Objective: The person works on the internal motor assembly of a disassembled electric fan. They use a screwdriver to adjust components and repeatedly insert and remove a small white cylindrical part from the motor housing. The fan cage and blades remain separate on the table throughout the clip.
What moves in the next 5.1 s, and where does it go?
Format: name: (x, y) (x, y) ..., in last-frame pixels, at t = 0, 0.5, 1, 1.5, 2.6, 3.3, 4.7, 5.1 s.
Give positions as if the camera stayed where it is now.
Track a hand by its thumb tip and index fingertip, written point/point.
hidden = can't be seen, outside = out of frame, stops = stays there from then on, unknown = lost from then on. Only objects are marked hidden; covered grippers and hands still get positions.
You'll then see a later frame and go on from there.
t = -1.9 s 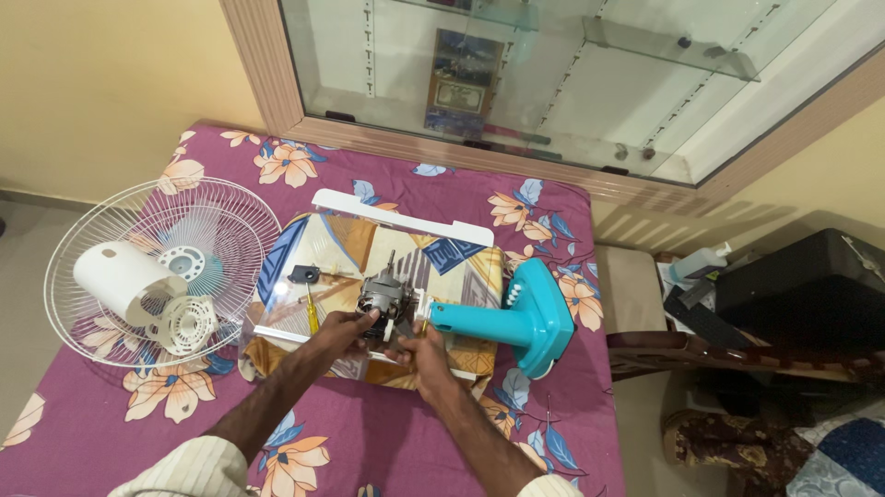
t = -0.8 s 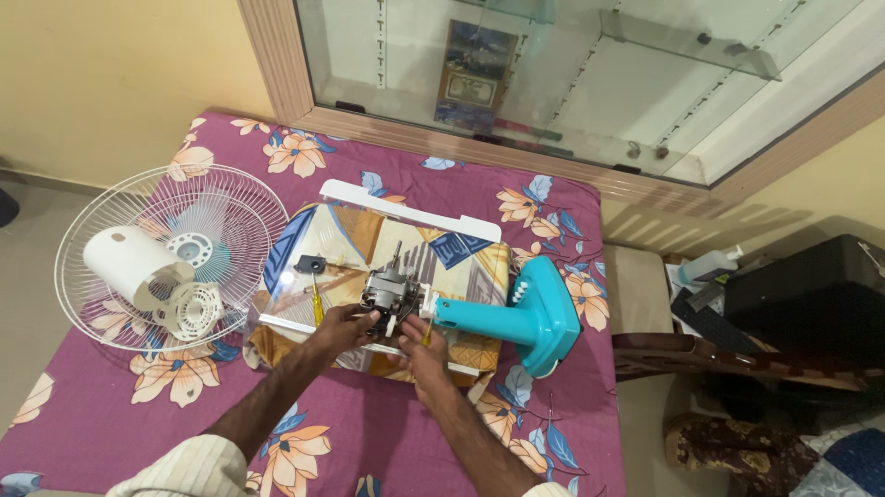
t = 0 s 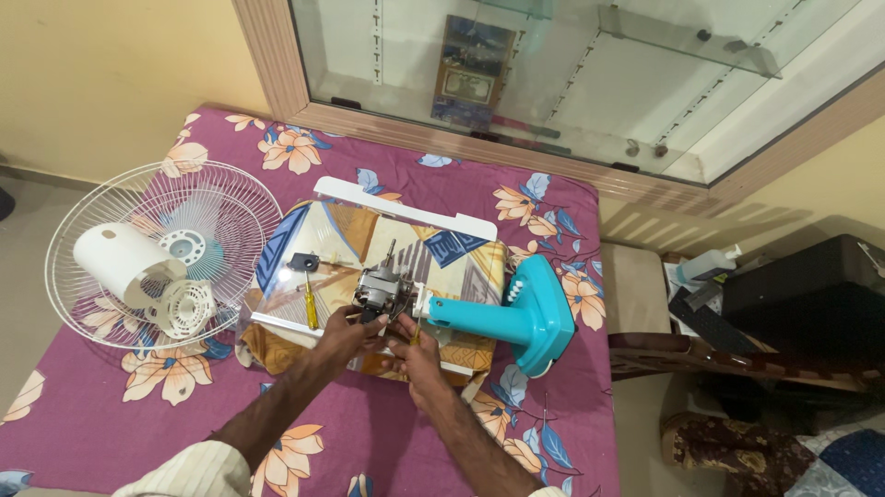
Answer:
small yellow-handled screwdriver: (416, 334) (422, 327) (425, 326) (426, 325) (428, 324) (427, 327) (432, 341) (445, 351)
left hand: (381, 318)/(367, 313) (375, 328)/(371, 315) (382, 318)/(369, 313) (383, 317)/(370, 318) (387, 318)/(383, 320) (389, 318)/(368, 320) (370, 344)/(345, 310) (371, 341)/(350, 320)
right hand: (394, 344)/(400, 317) (397, 316)/(394, 322) (396, 317)/(397, 325) (396, 322)/(395, 327) (399, 316)/(396, 331) (401, 321)/(396, 329) (406, 352)/(401, 349) (420, 356)/(419, 355)

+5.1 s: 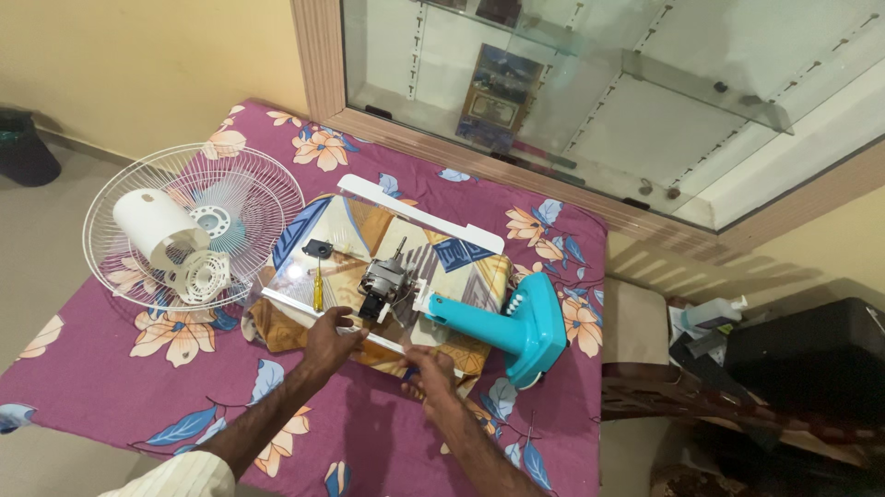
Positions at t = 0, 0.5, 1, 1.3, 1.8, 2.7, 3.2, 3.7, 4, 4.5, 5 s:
teal fan body with exposed motor: (491, 326) (484, 329) (487, 326) (487, 325) (485, 325) (486, 320) (487, 318) (484, 319) (486, 319) (484, 321) (472, 303)
small yellow-handled screwdriver: (434, 351) (458, 361) (479, 371) (481, 372) (480, 375) (488, 364) (490, 366) (494, 368) hidden hidden hidden
small white cylindrical part: (383, 313) (380, 317) (383, 316) (382, 314) (381, 313) (380, 318) (383, 315) (382, 316) (382, 314) (379, 316) (366, 302)
left hand: (365, 333)/(348, 311) (382, 333)/(366, 305) (383, 329)/(365, 313) (387, 319)/(366, 311) (384, 318)/(368, 314) (385, 324)/(362, 317) (388, 323)/(369, 314) (392, 322)/(367, 317) (389, 319)/(370, 311) (388, 321)/(362, 313) (375, 308)/(346, 301)
right hand: (410, 352)/(409, 352) (501, 318)/(485, 334) (500, 322)/(493, 335) (500, 324)/(493, 336) (497, 326)/(491, 340) (498, 331)/(500, 337) (498, 324)/(498, 332) (499, 318)/(498, 334) (501, 320)/(500, 347) (531, 316)/(550, 337) (519, 301)/(533, 310)

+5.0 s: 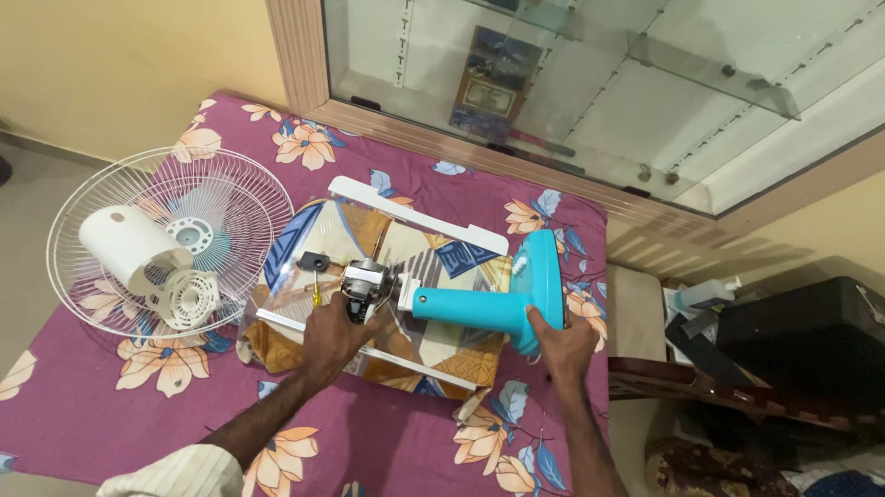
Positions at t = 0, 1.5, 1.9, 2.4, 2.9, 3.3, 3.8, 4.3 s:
teal fan body with exposed motor: (480, 309) (452, 298) (453, 296) (456, 300) (456, 300) (456, 300) (456, 300) (448, 299)
small yellow-handled screwdriver: hidden hidden hidden (359, 337) (336, 338) (337, 332) hidden hidden
small white cylindrical part: (369, 313) (335, 299) (336, 303) (344, 300) (344, 300) (344, 300) hidden hidden
left hand: (380, 321)/(348, 314) (337, 307)/(310, 299) (324, 323)/(298, 296) (281, 321)/(281, 307) (285, 304)/(290, 295) (291, 300)/(290, 301) (285, 301)/(288, 288) (304, 308)/(307, 273)
right hand: (531, 309)/(544, 317) (516, 308)/(550, 301) (450, 323)/(454, 314) (344, 331)/(344, 326) (322, 329)/(323, 325) (318, 316)/(345, 306) (310, 314)/(328, 293) (313, 308)/(328, 289)

